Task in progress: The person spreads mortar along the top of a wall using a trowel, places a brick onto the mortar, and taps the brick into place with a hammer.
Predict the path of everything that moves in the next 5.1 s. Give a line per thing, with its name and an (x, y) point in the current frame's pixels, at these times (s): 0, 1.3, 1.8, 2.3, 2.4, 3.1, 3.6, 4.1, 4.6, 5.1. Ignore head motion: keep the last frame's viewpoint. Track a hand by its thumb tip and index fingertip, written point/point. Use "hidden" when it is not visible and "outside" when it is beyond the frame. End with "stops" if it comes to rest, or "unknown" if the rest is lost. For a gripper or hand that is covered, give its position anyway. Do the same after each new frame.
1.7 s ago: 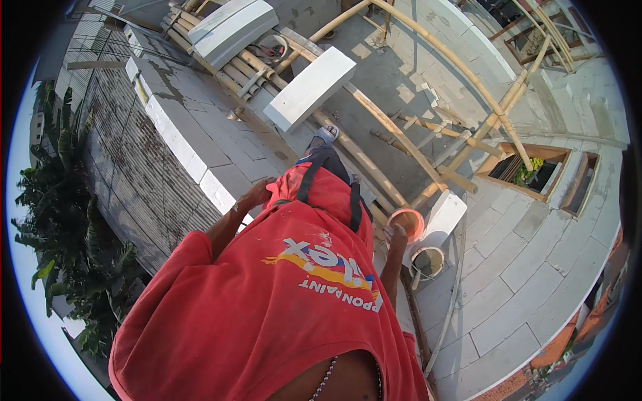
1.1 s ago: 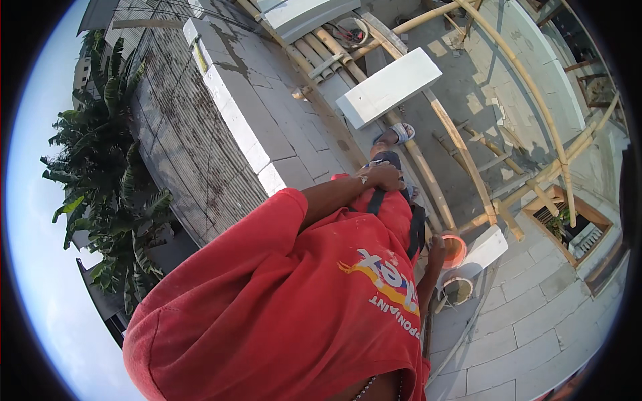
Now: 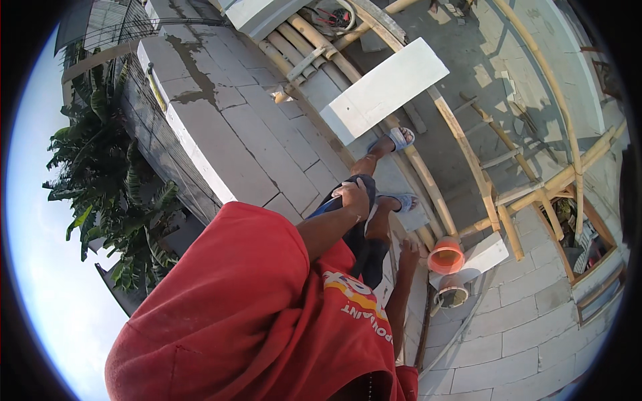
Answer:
white aerated concrete block: hidden hidden (480, 83) (483, 102) (482, 106) (476, 141) (439, 258) (386, 338) outside outside
left hand: (360, 207)/(356, 180) (354, 198)/(356, 168) (355, 197)/(355, 168) (354, 199)/(352, 170) (354, 199)/(351, 170) (353, 194)/(352, 166) (410, 140)/(404, 136) (444, 266)/(427, 273) (412, 378)/(397, 367) (334, 385)/(339, 362)
right hand: (406, 239)/(404, 241) (388, 183)/(389, 185) (421, 160)/(437, 156) (472, 125)/(487, 107) (476, 124)/(491, 101) (470, 153)/(499, 145) (430, 288)/(449, 287) outside/(387, 392) outside/(330, 400) outside

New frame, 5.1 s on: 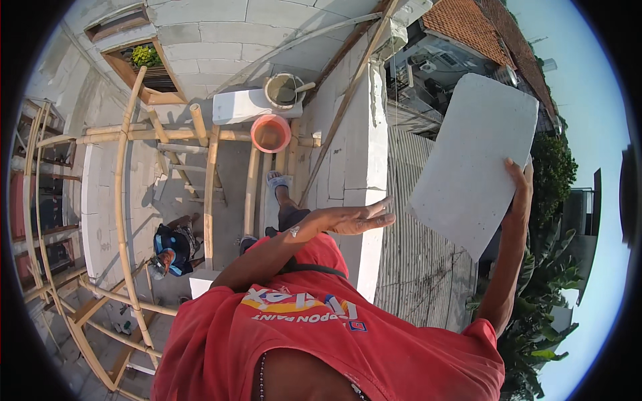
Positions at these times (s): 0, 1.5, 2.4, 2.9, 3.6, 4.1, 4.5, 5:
white aerated concrete block: (475, 162) (394, 83) stops
left hand: (392, 212)/(387, 195) (207, 248)/(204, 258) (214, 249)/(210, 258) (225, 250)/(219, 263) (274, 267)/(262, 260) (301, 298)/(304, 293) (308, 343)/(306, 333) (370, 369)/(363, 361)
right hand: (510, 161)/(516, 148) (394, 78)/(416, 72) (388, 73)/(413, 70) (389, 72)/(413, 71) (399, 39)/(421, 28) (270, 131)/(263, 108) (226, 173)/(217, 162) (218, 199)/(216, 193)

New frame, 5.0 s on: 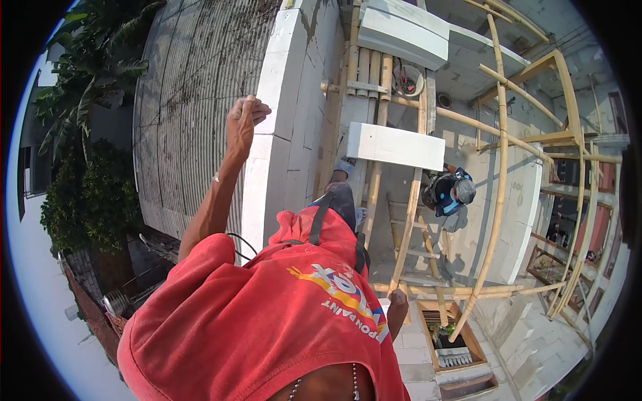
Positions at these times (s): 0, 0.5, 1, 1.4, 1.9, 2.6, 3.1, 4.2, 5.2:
yellow-handled claw hammer: outside outside outside outside outside (381, 339) (229, 364) (225, 328) (215, 312)
left hand: (250, 96)/(260, 104) (246, 35)/(248, 37) (291, 11)/(284, 9) outside/(276, 2) outside (379, 285)/(375, 278) (384, 339)/(381, 328) (237, 358)/(254, 354) (237, 354)/(250, 351)
right hand: (395, 292)/(395, 292) (405, 277)/(405, 281) (409, 283)/(407, 288) (406, 283)/(404, 286) (391, 231)/(389, 237) (393, 316)/(390, 309) (227, 335)/(231, 318) (228, 313)/(231, 310) (206, 298)/(210, 296)

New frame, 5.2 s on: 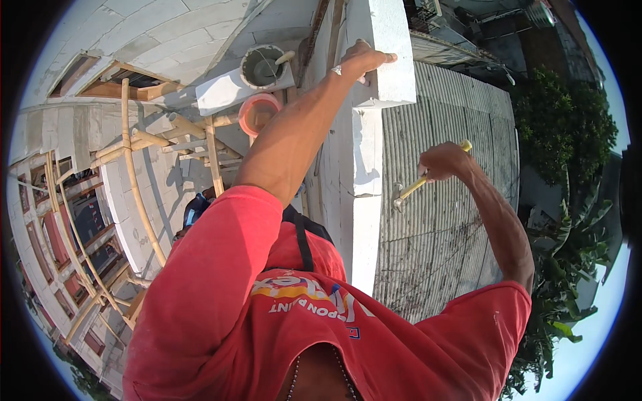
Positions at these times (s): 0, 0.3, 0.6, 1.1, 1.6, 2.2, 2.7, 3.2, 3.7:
white aerated concrete block: (385, 48) (380, 48) (375, 46) (381, 41) (384, 41) (382, 39) (384, 42) (375, 38) (379, 39)
yellow-handled claw hammer: (421, 181) (403, 162) (400, 133) (416, 149) (462, 23) (409, 28) (419, 72) (434, 40) (407, 14)
left hand: (396, 59)/(371, 52) (393, 58)/(363, 52) (390, 57)/(359, 49) (394, 59)/(364, 52) (398, 56)/(363, 46) (396, 58)/(360, 39) (394, 62)/(359, 40) (385, 58)/(349, 40) (386, 67)/(352, 44)
right hand: (433, 181)/(429, 175) (417, 155)/(414, 155) (421, 137)/(413, 132) (430, 169)/(432, 168) (448, 47)/(453, 49) (407, 49)/(415, 51) (429, 74)/(425, 81) (433, 56)/(434, 63) (413, 44)/(420, 41)

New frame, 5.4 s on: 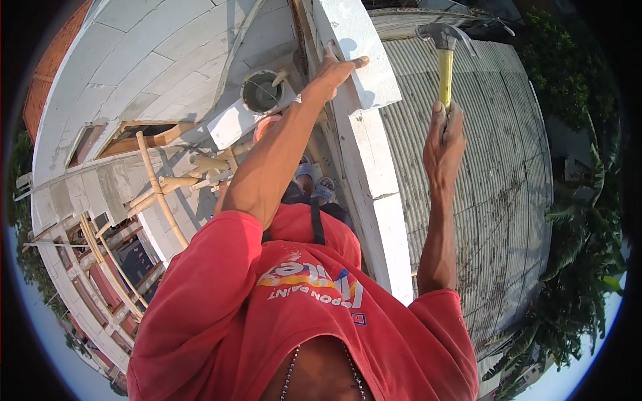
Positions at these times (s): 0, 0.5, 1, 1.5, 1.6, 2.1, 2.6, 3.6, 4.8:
yellow-handled claw hammer: (445, 80) (409, 104) (428, 180) (420, 155) (431, 155) (464, 112) (408, 103) (332, 214) (350, 213)
left hand: (371, 60)/(329, 44) (373, 63)/(328, 45) (378, 65)/(333, 47) (375, 65)/(330, 46) (372, 63)/(327, 47) (377, 60)/(338, 49) (266, 190)/(263, 189) (232, 227)/(235, 225) (262, 217)/(261, 212)
right hand: (436, 107)/(439, 103) (408, 135)/(411, 139) (438, 185)/(440, 176) (432, 162)/(432, 154) (444, 167)/(447, 162) (471, 133)/(454, 147) (417, 123)/(410, 143) (338, 241)/(339, 236) (355, 239)/(350, 227)

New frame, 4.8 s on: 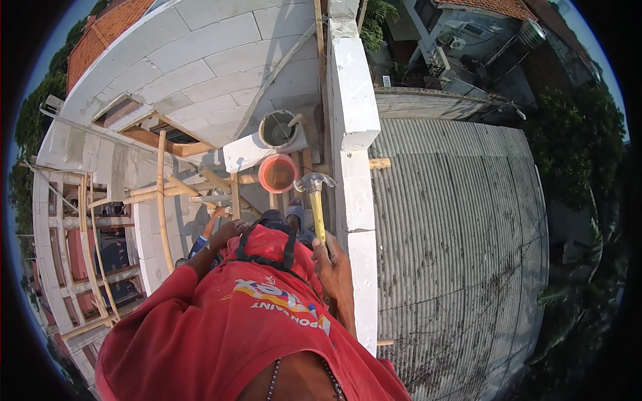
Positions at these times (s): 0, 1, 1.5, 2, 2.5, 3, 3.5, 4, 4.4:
yellow-handled claw hammer: (318, 218) (325, 211) (344, 203) (335, 201) (380, 136) (382, 113) (427, 204) (390, 159) (420, 179)
left hand: (244, 229)/(245, 227) (297, 113)/(303, 116) (290, 87)/(292, 91) (283, 186)/(284, 190) (256, 216)/(256, 217) (253, 237)/(255, 238) (250, 263)/(252, 263) (249, 263)/(251, 262) (255, 262)/(255, 261)
right hand: (317, 242)/(316, 234) (321, 234)/(325, 234) (336, 224)/(339, 225) (329, 221)/(331, 227) (375, 158)/(376, 171) (386, 132)/(395, 133) (440, 210)/(444, 198) (401, 156)/(401, 153) (434, 184)/(435, 177)

